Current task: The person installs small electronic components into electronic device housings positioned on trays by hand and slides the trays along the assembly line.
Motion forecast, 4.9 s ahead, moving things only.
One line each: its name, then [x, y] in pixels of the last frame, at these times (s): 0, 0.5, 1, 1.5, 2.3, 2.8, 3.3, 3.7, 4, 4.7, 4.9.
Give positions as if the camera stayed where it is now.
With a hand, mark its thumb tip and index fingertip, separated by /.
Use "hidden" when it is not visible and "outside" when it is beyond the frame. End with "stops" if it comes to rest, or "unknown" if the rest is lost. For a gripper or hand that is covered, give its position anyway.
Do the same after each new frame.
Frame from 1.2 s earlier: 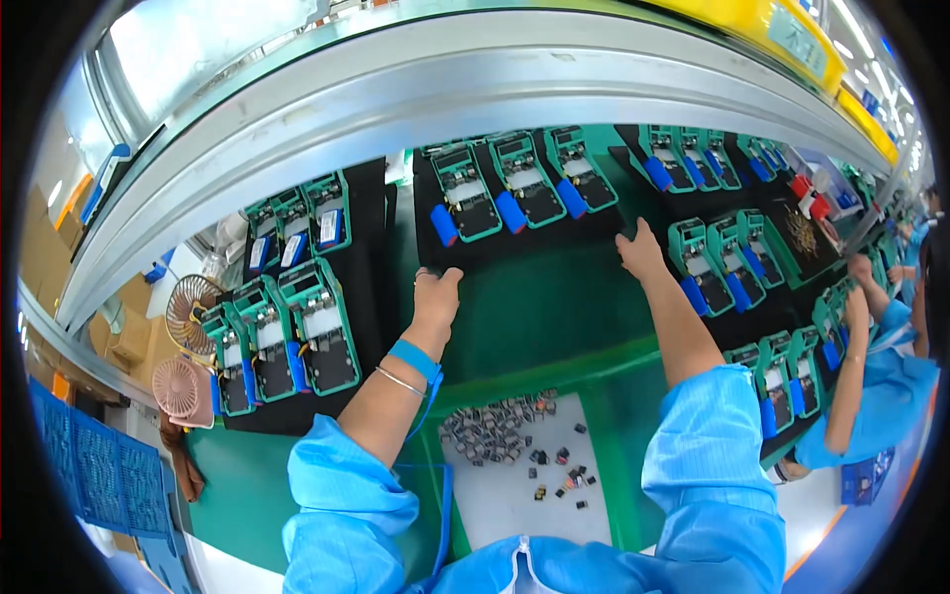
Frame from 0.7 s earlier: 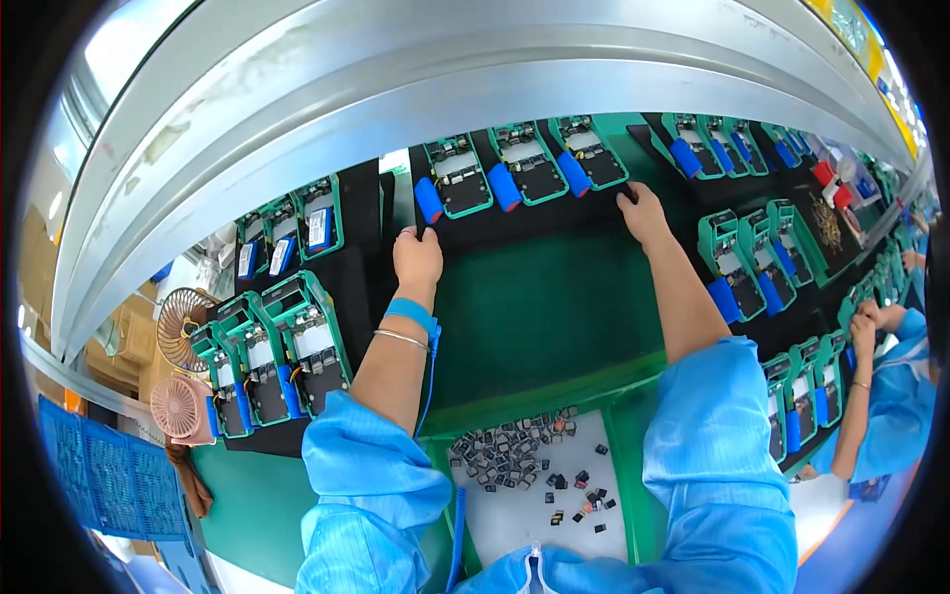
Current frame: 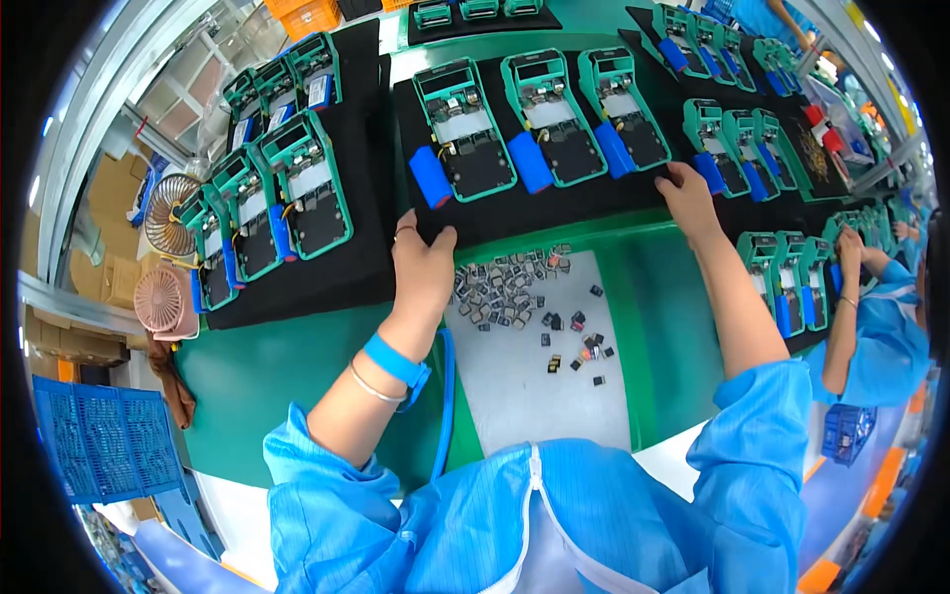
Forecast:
black tray with three green device housings: [534, 144] [535, 170] [537, 162] stops
small black memory card: hidden hidden [556, 310] [526, 247] [483, 145] [483, 144] [480, 132] hidden hidden hidden hidden
small black memory card: hidden hidden hidden hidden hidden hidden hidden hidden hidden [565, 237] [581, 151]
left hand: [446, 228]/[414, 211] [449, 268]/[417, 231] [509, 238]/[503, 186] [514, 240]/[508, 195] [521, 241]/[515, 198] [522, 241]/[514, 198] [520, 240]/[511, 199] [500, 231]/[494, 186] [577, 217]/[573, 165] [575, 226]/[565, 165] [579, 226]/[569, 166]
right hand: [656, 177]/[664, 163] [566, 302]/[564, 291] [567, 310]/[573, 305] [552, 259]/[544, 251] [518, 157]/[511, 153] [518, 152]/[507, 146] [519, 160]/[511, 150] [574, 283]/[573, 271] [565, 285]/[570, 277] [586, 245]/[587, 242] [593, 160]/[589, 154]

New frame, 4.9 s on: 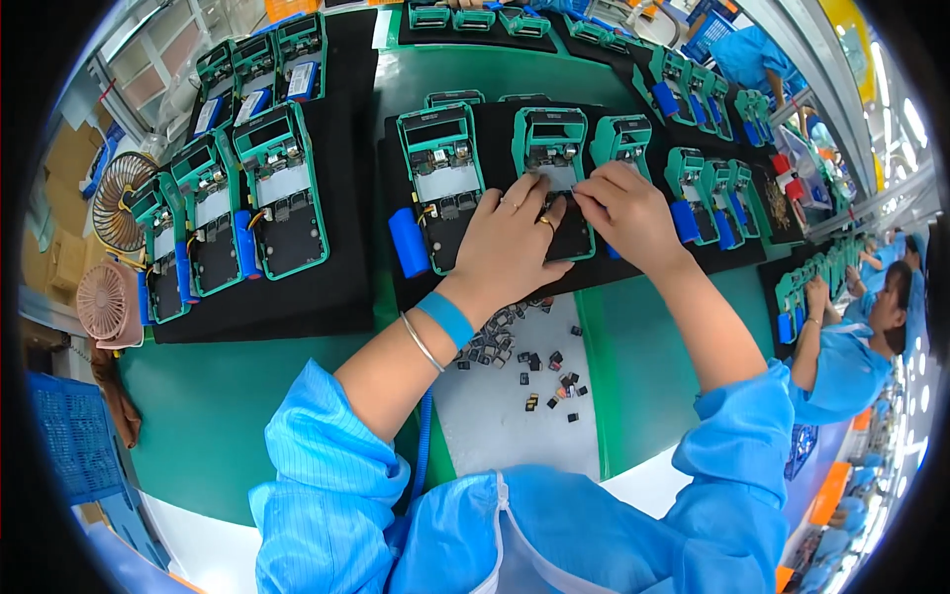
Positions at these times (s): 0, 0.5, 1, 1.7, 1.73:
small black memory card: [574, 190] [564, 167] [566, 160] hidden hidden
right hand: [585, 200]/[582, 195] [579, 194]/[579, 186] [579, 180]/[577, 170] [525, 348]/[524, 334] [522, 347]/[520, 333]

